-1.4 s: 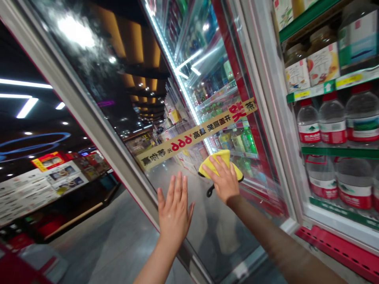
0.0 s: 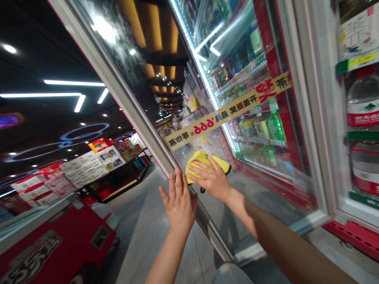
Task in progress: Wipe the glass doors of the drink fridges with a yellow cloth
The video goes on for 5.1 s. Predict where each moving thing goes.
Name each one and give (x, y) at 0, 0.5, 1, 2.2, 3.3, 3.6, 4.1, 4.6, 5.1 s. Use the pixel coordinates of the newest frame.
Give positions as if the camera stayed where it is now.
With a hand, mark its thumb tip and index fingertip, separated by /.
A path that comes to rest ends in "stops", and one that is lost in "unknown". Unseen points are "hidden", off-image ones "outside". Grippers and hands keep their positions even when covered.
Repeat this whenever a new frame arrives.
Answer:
yellow cloth with black trim: (205, 166) (219, 175) (243, 165) (274, 149) (307, 163) (300, 159) (282, 168) (282, 169) (264, 167)
red-framed glass fridge door with yellow banner: (217, 114) (218, 113) (217, 113) (213, 112) (214, 108) (213, 108) (215, 109) stops
left hand: (193, 193)/(183, 173) (202, 201)/(193, 182) (213, 197)/(205, 180) (250, 185)/(255, 169) (266, 174)/(275, 158) (264, 177)/(273, 161) (251, 189)/(258, 174) (237, 199)/(239, 185) (223, 207)/(226, 192)
right hand: (199, 181)/(188, 181) (215, 189)/(202, 187) (239, 176)/(228, 173) (272, 161)/(265, 149) (303, 162)/(304, 153) (296, 162)/(301, 152) (273, 176)/(269, 164) (271, 174)/(265, 162) (254, 178)/(244, 167)

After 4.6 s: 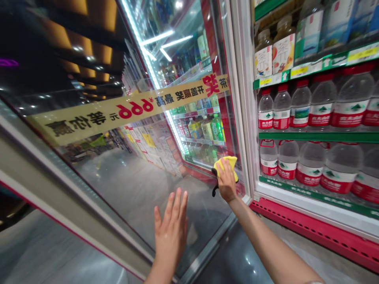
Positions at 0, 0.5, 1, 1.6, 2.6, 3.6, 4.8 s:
yellow cloth with black trim: (226, 168) (211, 168) (194, 178) (179, 226) (175, 242) (210, 192) (235, 171)
left hand: (184, 213)/(186, 194) (165, 231)/(170, 208) (149, 250)/(155, 226) (149, 257)/(132, 237) (158, 278)/(147, 257) (179, 242)/(175, 223) (209, 205)/(217, 189)
right hand: (218, 175)/(212, 164) (202, 182)/(193, 171) (187, 193)/(176, 187) (169, 239)/(158, 245) (170, 258)/(158, 272) (204, 207)/(192, 203) (232, 174)/(230, 166)

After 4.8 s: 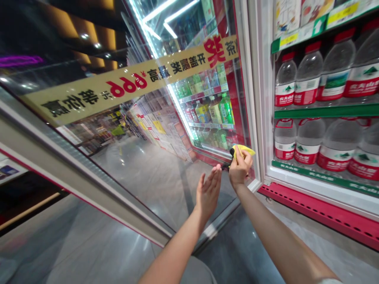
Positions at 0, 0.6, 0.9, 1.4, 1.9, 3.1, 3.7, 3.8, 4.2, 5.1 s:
yellow cloth with black trim: (242, 154) (252, 147) (252, 149) (252, 157) (248, 169) (214, 188) (210, 199) (207, 197) (194, 216) (192, 212)
red-framed glass fridge door with yellow banner: (151, 77) (152, 77) (150, 75) (148, 72) (149, 73) (156, 72) (155, 74) (157, 74) (157, 76) (161, 86)
left hand: (213, 186)/(221, 171) (229, 171)/(234, 159) (232, 168)/(237, 157) (231, 172)/(239, 159) (223, 181)/(232, 170) (184, 216)/(194, 200) (170, 228)/(181, 208) (167, 231)/(179, 209) (166, 238)/(176, 217) (166, 237)/(175, 215)
right hand: (238, 157)/(236, 149) (245, 155)/(243, 143) (245, 156)/(246, 143) (248, 158)/(248, 147) (249, 163)/(251, 157) (216, 196)/(212, 186) (205, 205)/(196, 207) (203, 205)/(194, 205) (188, 226)/(181, 228) (189, 225)/(183, 225)

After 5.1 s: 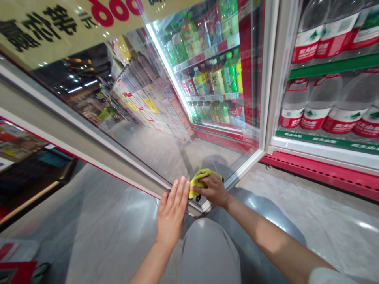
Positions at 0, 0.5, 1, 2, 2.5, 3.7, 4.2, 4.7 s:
yellow cloth with black trim: (202, 181) (224, 169) (241, 163) (253, 146) (255, 136) (234, 169) (225, 175) (216, 186)
red-framed glass fridge door with yellow banner: (157, 24) (153, 12) (149, 5) (168, 2) (194, 9) (169, 3) outside (152, 7)
left hand: (182, 203)/(189, 183) (194, 203)/(202, 184) (213, 186)/(219, 171) (235, 173)/(242, 162) (239, 169)/(246, 159) (219, 183)/(227, 172) (199, 197)/(212, 182) (198, 201)/(208, 185)
right hand: (200, 193)/(194, 193) (224, 178)/(220, 173) (238, 168)/(239, 159) (249, 148)/(253, 139) (251, 142)/(255, 134) (234, 177)/(232, 168) (227, 182)/(223, 173) (218, 190)/(212, 186)

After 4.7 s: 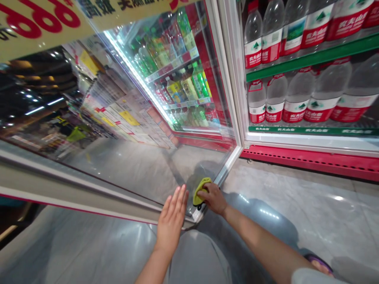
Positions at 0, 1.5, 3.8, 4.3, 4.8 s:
yellow cloth with black trim: (201, 192) (212, 183) hidden hidden hidden
red-framed glass fridge door with yellow banner: (98, 28) (115, 47) hidden hidden hidden
right hand: (204, 195)/(197, 192) (213, 187)/(211, 182) unknown

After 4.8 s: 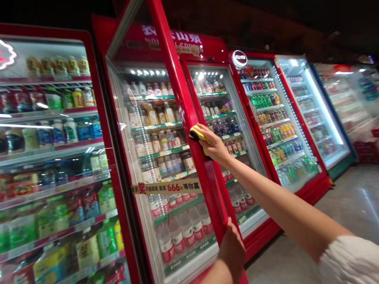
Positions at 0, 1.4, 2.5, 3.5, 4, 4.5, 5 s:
yellow cloth with black trim: (198, 136) (215, 176) (248, 235) (226, 186) (225, 183) (228, 186) (223, 175)
red-framed glass fridge door with yellow banner: (169, 158) (172, 157) (192, 157) (180, 156) stops
left hand: (250, 243)/(248, 232) (196, 146)/(203, 133) (235, 192)/(233, 188) (219, 185)/(221, 176) (217, 185)/(217, 176) (217, 178)/(220, 170) (216, 178)/(219, 169)
right hand: (198, 139)/(192, 129) (214, 182)/(209, 171) (255, 248)/(245, 232) (225, 193)/(220, 191) (225, 188)/(220, 186) (229, 191)/(223, 190) (221, 169)/(221, 170)

